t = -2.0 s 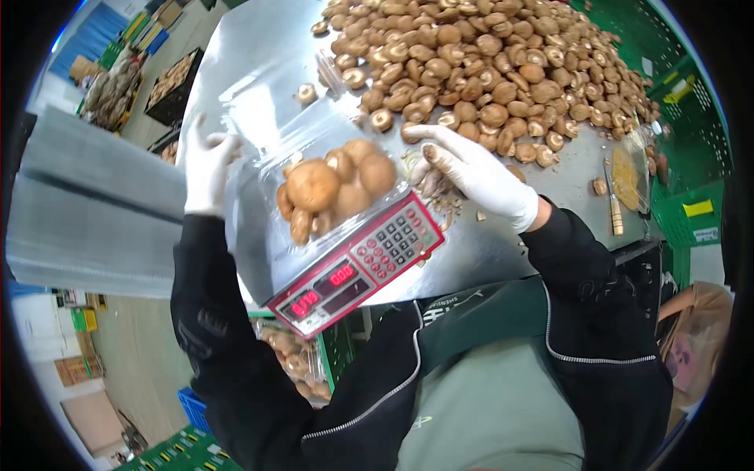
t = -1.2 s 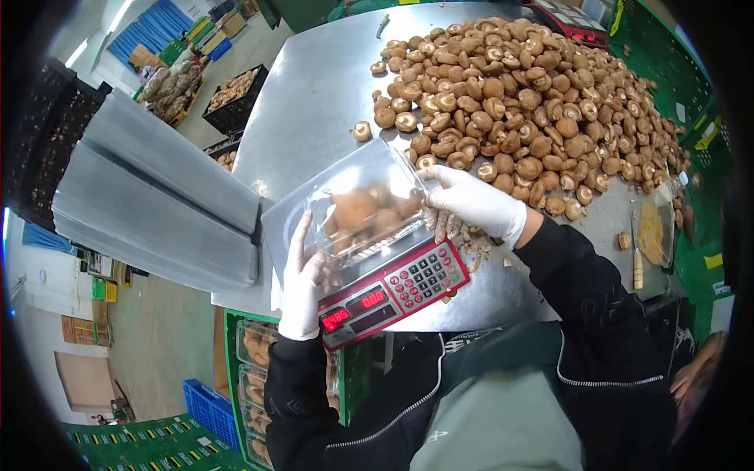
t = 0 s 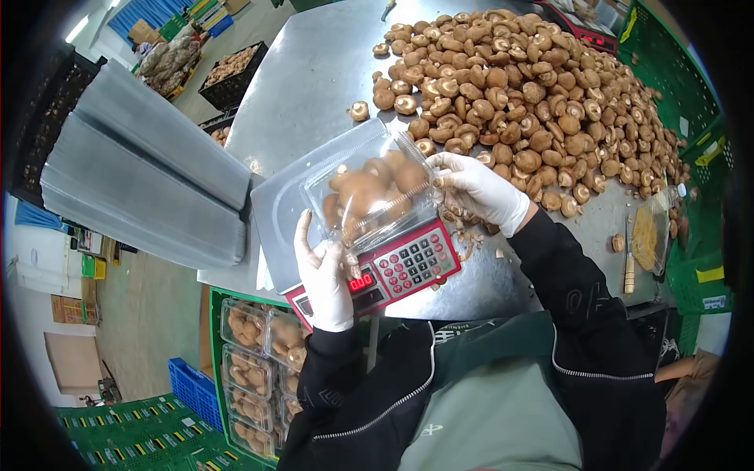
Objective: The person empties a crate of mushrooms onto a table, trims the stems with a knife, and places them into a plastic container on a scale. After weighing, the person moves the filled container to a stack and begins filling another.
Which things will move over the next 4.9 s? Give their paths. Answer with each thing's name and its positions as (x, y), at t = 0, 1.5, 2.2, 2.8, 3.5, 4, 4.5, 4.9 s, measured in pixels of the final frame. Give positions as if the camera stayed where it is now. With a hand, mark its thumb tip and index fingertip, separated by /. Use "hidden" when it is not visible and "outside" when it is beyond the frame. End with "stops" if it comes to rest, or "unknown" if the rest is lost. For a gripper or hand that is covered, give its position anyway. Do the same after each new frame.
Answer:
clear plastic clamshell box full of mushrooms: (371, 192) (393, 165) (403, 161) (325, 294) (239, 380) hidden hidden hidden
left hand: (336, 246)/(306, 215) (345, 174)/(343, 154) (389, 199)/(372, 145) (291, 321)/(286, 297) (226, 378)/(212, 378) (57, 154)/(54, 162) unknown
right hand: (435, 181)/(425, 171) (441, 207)/(436, 190) (423, 214)/(419, 234) (404, 309)/(406, 319) (473, 235)/(464, 243) (575, 230)/(565, 234) (583, 240)/(573, 241) (505, 129)/(500, 96)

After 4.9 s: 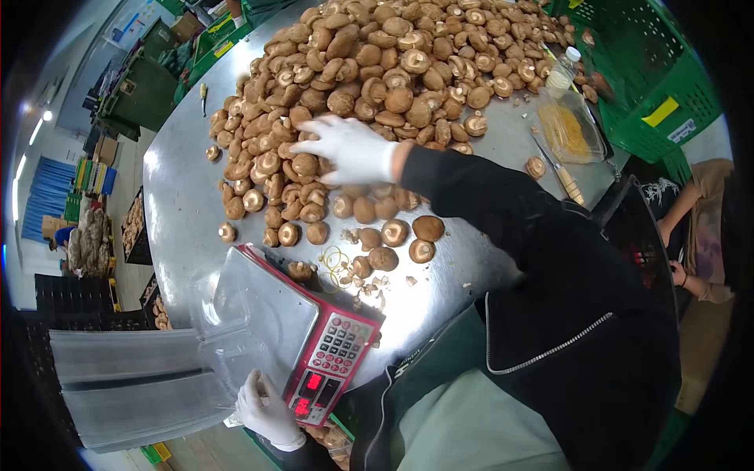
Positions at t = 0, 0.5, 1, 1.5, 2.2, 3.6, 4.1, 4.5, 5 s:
knife with wooden handle: (560, 171) (560, 171) (560, 171) (560, 171) (560, 171) (560, 171) (560, 171) (560, 171) (510, 254)
large brown mushroom: hidden hidden (364, 170) (358, 238) (314, 334) (360, 347) (242, 402) (325, 372) (440, 279)
small handful of brown mushrooms: (306, 147) (352, 136) (476, 154) (344, 184) (353, 265) (404, 244) (257, 368) stops
left hand: (266, 384)/(247, 372) (377, 285)/(367, 261) (370, 180)/(361, 155) (369, 243)/(347, 220) (288, 342)/(329, 322) (386, 343)/(343, 326) (243, 395)/(231, 390) (338, 361)/(311, 353) (456, 289)/(437, 263)
right hand: (327, 176)/(299, 150) (349, 147)/(351, 126) (476, 127)/(445, 135) (352, 184)/(340, 172) (323, 256)/(327, 278) (378, 236)/(375, 262) (209, 346)/(213, 340) (565, 182)/(564, 181) (522, 262)/(522, 246)

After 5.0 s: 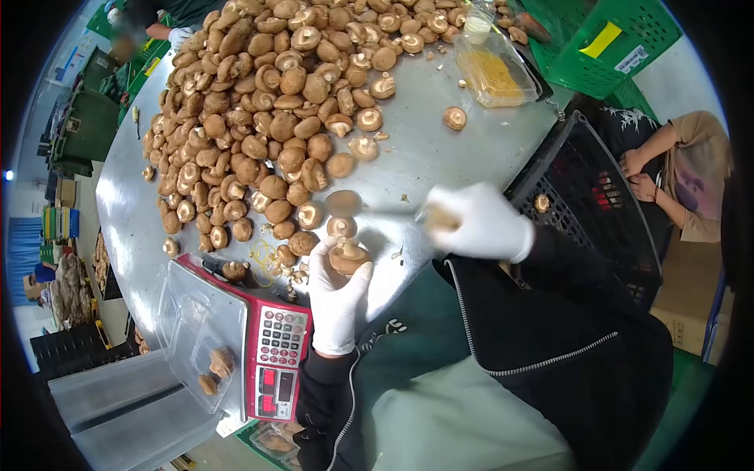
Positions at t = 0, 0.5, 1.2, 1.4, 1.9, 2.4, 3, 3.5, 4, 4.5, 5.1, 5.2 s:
knife with wooden handle: (422, 217) (425, 177) (422, 160) (413, 175) stops
large brown mushroom: (348, 257) (333, 268) (323, 265) (332, 276) (333, 231) (320, 272) (306, 322) (188, 420) hidden hidden hidden hidden
handful of brown mushrooms: hidden hidden hidden hidden (331, 147) (361, 142) (304, 156) (201, 297) (195, 338) stops
pair of large brown mushrooms: hidden hidden hidden hidden hidden hidden hidden hidden (246, 155) (318, 185) (360, 162) (349, 166)
left hand: (366, 265)/(342, 240) (360, 270)/(326, 253) (347, 265)/(316, 249) (344, 277)/(328, 253) (342, 230)/(331, 209) (302, 253)/(288, 227) (292, 307)/(273, 282) (164, 425)/(151, 414) (180, 388)/(159, 375) (180, 338)/(152, 329) (309, 290)/(291, 270) (336, 286)/(322, 262)
right hand: (440, 223)/(436, 205) (437, 203)/(437, 189) (430, 184)/(436, 172) (421, 157)/(421, 138) (334, 156)/(323, 142) (329, 127)/(323, 141) (275, 141)/(263, 156) (160, 310)/(172, 333) (244, 171)/(227, 162) (324, 181)/(313, 181) (326, 142)/(321, 164) (315, 157)/(306, 163)

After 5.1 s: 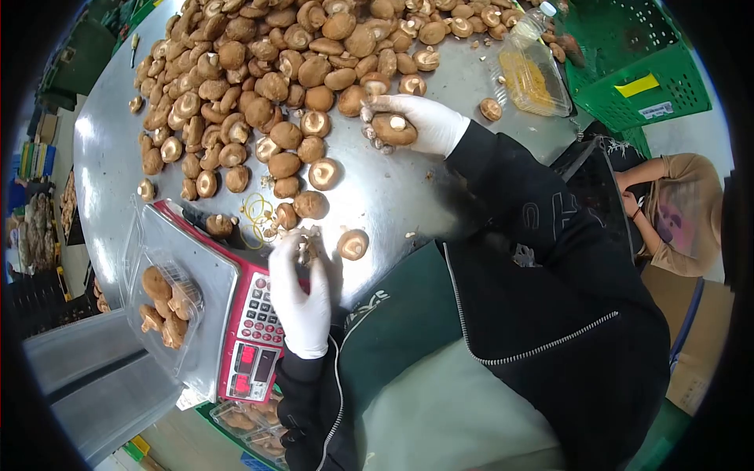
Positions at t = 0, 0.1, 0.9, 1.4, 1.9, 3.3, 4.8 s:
pair of large brown mushrooms: (394, 128) (381, 130) (337, 137) (337, 168) (211, 237) (164, 308) hidden
round brown mushroom: hidden hidden (268, 172) (261, 236) (224, 330) (148, 334) hidden
left hand: (318, 260)/(302, 234) (349, 259)/(341, 229) (290, 174)/(280, 157) (228, 247)/(243, 203) (215, 343)/(209, 295) (158, 337)/(128, 324) (274, 119)/(256, 95)
right hand: (371, 97)/(357, 119) (355, 110)/(340, 115) (324, 136)/(292, 114) (314, 145)/(282, 156) (152, 256)/(155, 253) (581, 182)/(587, 183) (351, 124)/(339, 129)

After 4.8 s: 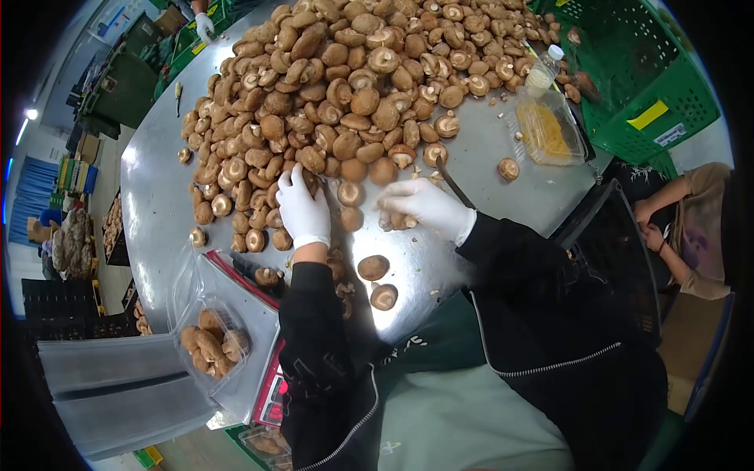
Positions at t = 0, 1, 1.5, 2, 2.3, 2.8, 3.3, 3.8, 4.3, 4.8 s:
brown mushroom: (309, 180) (320, 258) (471, 253) hidden hidden hidden hidden hidden hidden hidden
handful of brown mushrooms: (397, 217) (386, 209) (466, 165) (423, 173) (425, 173) (412, 213) (358, 272) (179, 345) (172, 339) (215, 355)
large brown mushroom with thick stem: hidden hidden hidden hidden (349, 147) (375, 241) (337, 316) (176, 398) (178, 399) (195, 409)
left hand: (314, 190)/(296, 168) (339, 260)/(311, 229) (479, 288)/(469, 232) (348, 163)/(349, 131) (344, 159)/(343, 135) (384, 254)/(366, 229) (355, 333)/(328, 288) (186, 393)/(159, 384) (185, 394)/(162, 391) (203, 407)/(176, 405)
right hand: (378, 202)/(368, 204) (381, 188)/(362, 203) (480, 192)/(453, 149) (448, 149)/(424, 149) (451, 151)/(430, 162) (422, 209)/(391, 202) (352, 304)/(328, 285) (169, 367)/(161, 354) (171, 364)/(158, 346) (228, 382)/(203, 379)

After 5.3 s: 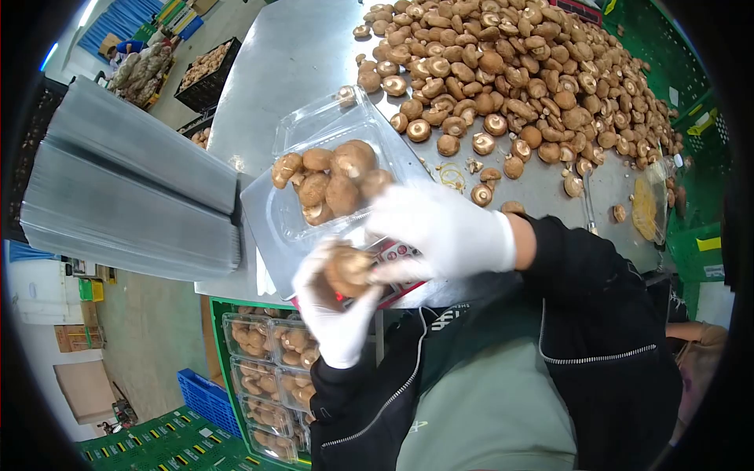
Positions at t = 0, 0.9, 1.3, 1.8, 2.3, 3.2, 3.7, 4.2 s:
knife with wooden handle: (589, 212) (589, 212) (589, 212) (595, 223) (549, 249) (540, 257) (588, 202) (612, 225)
large brown mushroom with thick stem: (350, 271) (498, 266) (486, 257) (519, 244) (544, 230) (532, 246) (532, 216) (551, 215)
left hand: (385, 286)/(331, 251) (506, 276)/(500, 248) (497, 275)/(479, 236) (525, 256)/(510, 220) (552, 249)/(538, 213) (530, 243)/(535, 249) (533, 225)/(520, 195) (551, 222)/(552, 197)
right hand: (379, 264)/(379, 241) (519, 257)/(518, 255) (557, 216)/(554, 212) (600, 230)/(602, 223) (562, 267)/(561, 251) (545, 283)/(536, 269) (580, 213)/(585, 195) (566, 227)/(566, 216)

